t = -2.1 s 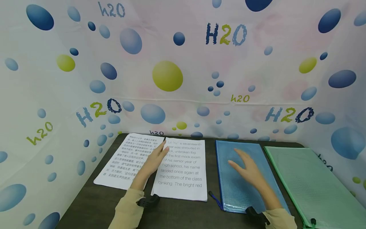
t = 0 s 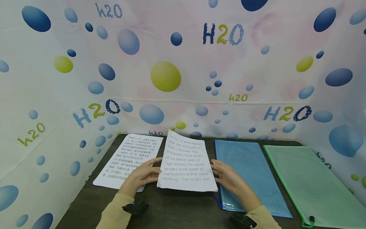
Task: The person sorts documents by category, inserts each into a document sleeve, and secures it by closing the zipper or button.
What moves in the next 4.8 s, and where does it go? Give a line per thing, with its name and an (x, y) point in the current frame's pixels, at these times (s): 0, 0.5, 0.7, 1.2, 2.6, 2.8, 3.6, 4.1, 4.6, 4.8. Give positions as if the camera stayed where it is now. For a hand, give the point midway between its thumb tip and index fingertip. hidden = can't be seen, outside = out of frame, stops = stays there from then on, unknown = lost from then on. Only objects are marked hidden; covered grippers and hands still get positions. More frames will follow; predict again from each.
white papers with English text: (186, 163) (184, 160) (183, 160) (183, 160) (185, 163) (186, 165) (190, 167) (193, 165) (195, 164) (197, 164)
left hand: (162, 165) (159, 163) (159, 163) (158, 164) (160, 165) (161, 165) (165, 166) (168, 166) (170, 167) (172, 167)
right hand: (212, 162) (222, 159) (224, 162) (220, 175) (227, 174) (226, 174) (225, 173) stops

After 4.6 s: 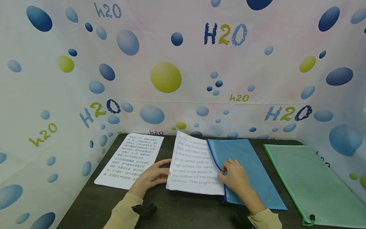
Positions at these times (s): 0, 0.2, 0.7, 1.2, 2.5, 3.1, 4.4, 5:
white papers with English text: (196, 165) (197, 165) (202, 166) (211, 168) (225, 167) (233, 168) (241, 171) (242, 171)
left hand: (171, 167) (172, 167) (178, 168) (186, 169) (202, 168) (209, 170) (216, 171) (213, 172)

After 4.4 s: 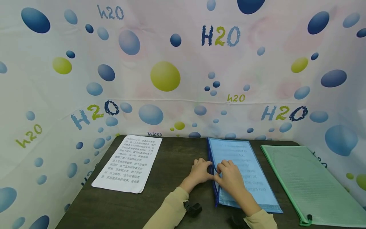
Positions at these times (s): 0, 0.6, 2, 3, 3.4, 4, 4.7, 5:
left hand: (215, 170) (212, 172) (221, 197) (220, 192) (222, 189) (219, 190) (215, 176) (214, 168)
right hand: (219, 175) (220, 173) (222, 169) (234, 182) (235, 193) (228, 193) stops

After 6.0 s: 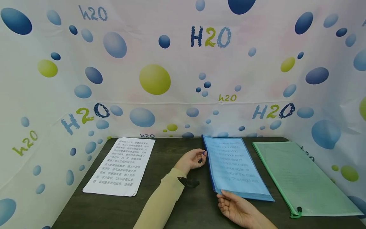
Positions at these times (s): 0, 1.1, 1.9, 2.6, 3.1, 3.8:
left hand: (205, 152) (202, 138) (198, 134) (198, 143) (193, 148) (163, 150)
right hand: (221, 194) (220, 195) (220, 198) (219, 195) (217, 199) (239, 177)

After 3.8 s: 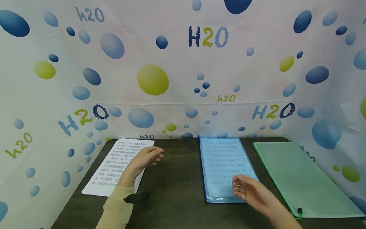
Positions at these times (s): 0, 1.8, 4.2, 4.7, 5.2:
white papers with Chinese text: (120, 165) (120, 167) (148, 163) (164, 164) (184, 167)
green zippered document sleeve: (300, 177) (300, 177) (294, 176) (292, 175) (291, 175)
left hand: (162, 151) (103, 171) (125, 168) (141, 166) (160, 163)
right hand: (238, 178) (283, 186) (279, 183) (276, 182) (275, 179)

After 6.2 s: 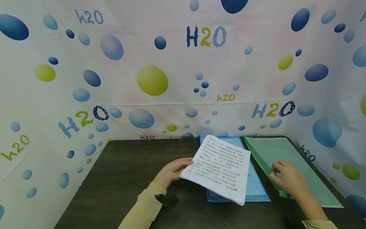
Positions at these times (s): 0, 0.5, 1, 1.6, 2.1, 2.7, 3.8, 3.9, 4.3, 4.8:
white papers with Chinese text: (220, 167) (231, 167) (239, 164) (244, 162) (244, 161) (245, 162) (255, 163) (257, 163) (263, 164) (270, 164)
left hand: (196, 161) (208, 160) (215, 158) (220, 158) (219, 159) (220, 161) (237, 164) (239, 165) (246, 166) (253, 168)

